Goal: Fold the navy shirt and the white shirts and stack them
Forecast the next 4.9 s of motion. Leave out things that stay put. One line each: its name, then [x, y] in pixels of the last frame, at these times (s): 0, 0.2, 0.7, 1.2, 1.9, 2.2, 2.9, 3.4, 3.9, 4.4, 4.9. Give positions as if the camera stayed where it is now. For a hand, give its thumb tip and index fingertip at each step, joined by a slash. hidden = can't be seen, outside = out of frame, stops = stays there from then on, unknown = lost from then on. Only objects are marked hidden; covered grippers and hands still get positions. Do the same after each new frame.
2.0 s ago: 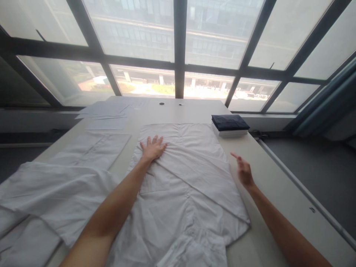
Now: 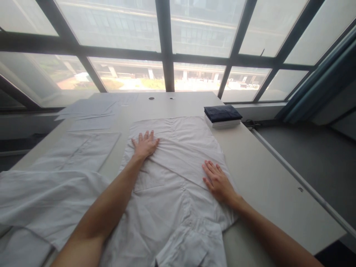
left hand: [160, 138]/[154, 130] [183, 151]/[182, 137] [174, 152]/[174, 143] [162, 148]/[161, 139] [154, 144]/[155, 138] [135, 142]/[138, 136] [157, 149]/[157, 140] unknown
right hand: [205, 178]/[202, 165] [205, 179]/[201, 165] [205, 178]/[202, 165] [195, 175]/[195, 161] [215, 162]/[218, 152] [218, 161]/[218, 151] [212, 167]/[212, 156] [209, 167]/[207, 156] [204, 174]/[201, 162] stops

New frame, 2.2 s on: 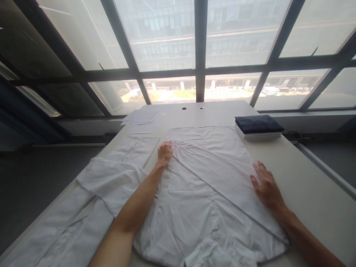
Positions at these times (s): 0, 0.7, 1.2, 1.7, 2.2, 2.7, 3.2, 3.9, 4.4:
left hand: [171, 145]/[173, 140] [188, 154]/[189, 145] unknown
right hand: [252, 176]/[252, 165] [244, 181]/[244, 169] [241, 181]/[239, 168] [235, 187]/[232, 173] stops

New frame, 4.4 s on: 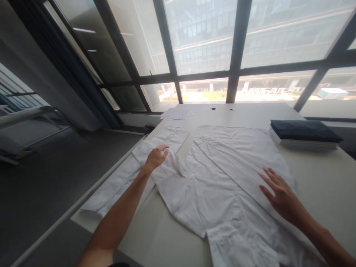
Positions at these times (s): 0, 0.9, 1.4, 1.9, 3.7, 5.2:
left hand: [167, 150]/[168, 148] [139, 150]/[140, 138] [213, 176]/[225, 169] [222, 197]/[229, 193] [188, 172]/[194, 165] [196, 171]/[201, 164]
right hand: [261, 187]/[257, 174] [207, 175]/[202, 168] [224, 165]/[226, 153] [230, 164]/[245, 152] [252, 128]/[253, 128] [267, 148]/[266, 144]

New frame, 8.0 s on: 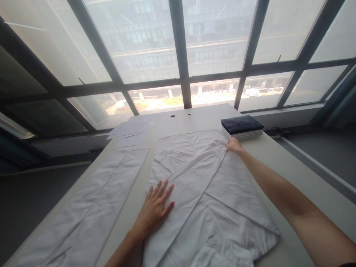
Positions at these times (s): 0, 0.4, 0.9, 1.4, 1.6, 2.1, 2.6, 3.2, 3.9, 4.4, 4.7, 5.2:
left hand: [171, 202]/[173, 185] [172, 203]/[173, 186] [177, 205]/[180, 188] [178, 205]/[180, 188] [177, 204]/[180, 188] [177, 205]/[180, 188] [177, 204]/[180, 188] [152, 188]/[155, 183] [166, 194]/[169, 181] [171, 199]/[172, 183] [175, 199]/[177, 184] [177, 209]/[180, 193]
right hand: [222, 141]/[225, 142] [227, 140]/[228, 138] [185, 178]/[179, 166] [217, 144]/[214, 139] [219, 141]/[219, 139] [218, 140]/[219, 137] [208, 149]/[208, 140] [218, 147]/[217, 143] [216, 151]/[215, 146] [221, 148]/[222, 143] [219, 147]/[218, 142] [223, 168]/[221, 158]

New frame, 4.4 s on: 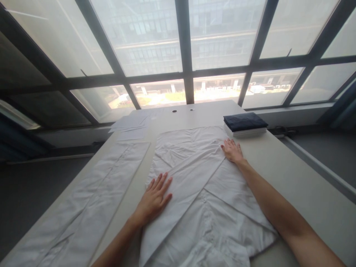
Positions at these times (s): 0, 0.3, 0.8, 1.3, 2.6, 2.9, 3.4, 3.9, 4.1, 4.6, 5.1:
white long-sleeved shirt: [202, 185] [203, 187] [204, 189] [201, 181] [198, 170] stops
left hand: [170, 194]/[172, 178] [174, 194]/[177, 179] [176, 204]/[180, 188] [176, 198]/[181, 183] [175, 182]/[177, 170] [176, 183]/[178, 170] [174, 198]/[179, 185] [171, 206]/[177, 189] [177, 177]/[179, 166] unknown
right hand: [222, 145]/[224, 140] [221, 145]/[220, 140] [224, 166]/[222, 156] [223, 169]/[221, 159] [218, 158]/[215, 150] [221, 166]/[218, 157] [222, 166]/[219, 158] [223, 166]/[218, 159] [218, 167]/[213, 160] [213, 170]/[210, 160] [213, 171]/[210, 161]

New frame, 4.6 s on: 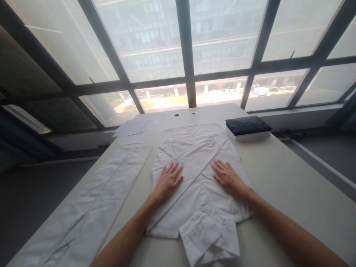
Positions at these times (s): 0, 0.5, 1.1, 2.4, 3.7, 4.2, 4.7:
right hand: [215, 176]/[211, 165] [215, 176]/[211, 166] [215, 176]/[212, 166] [218, 176]/[213, 168] [235, 228]/[229, 221] [230, 214]/[238, 219] [229, 207]/[231, 209]

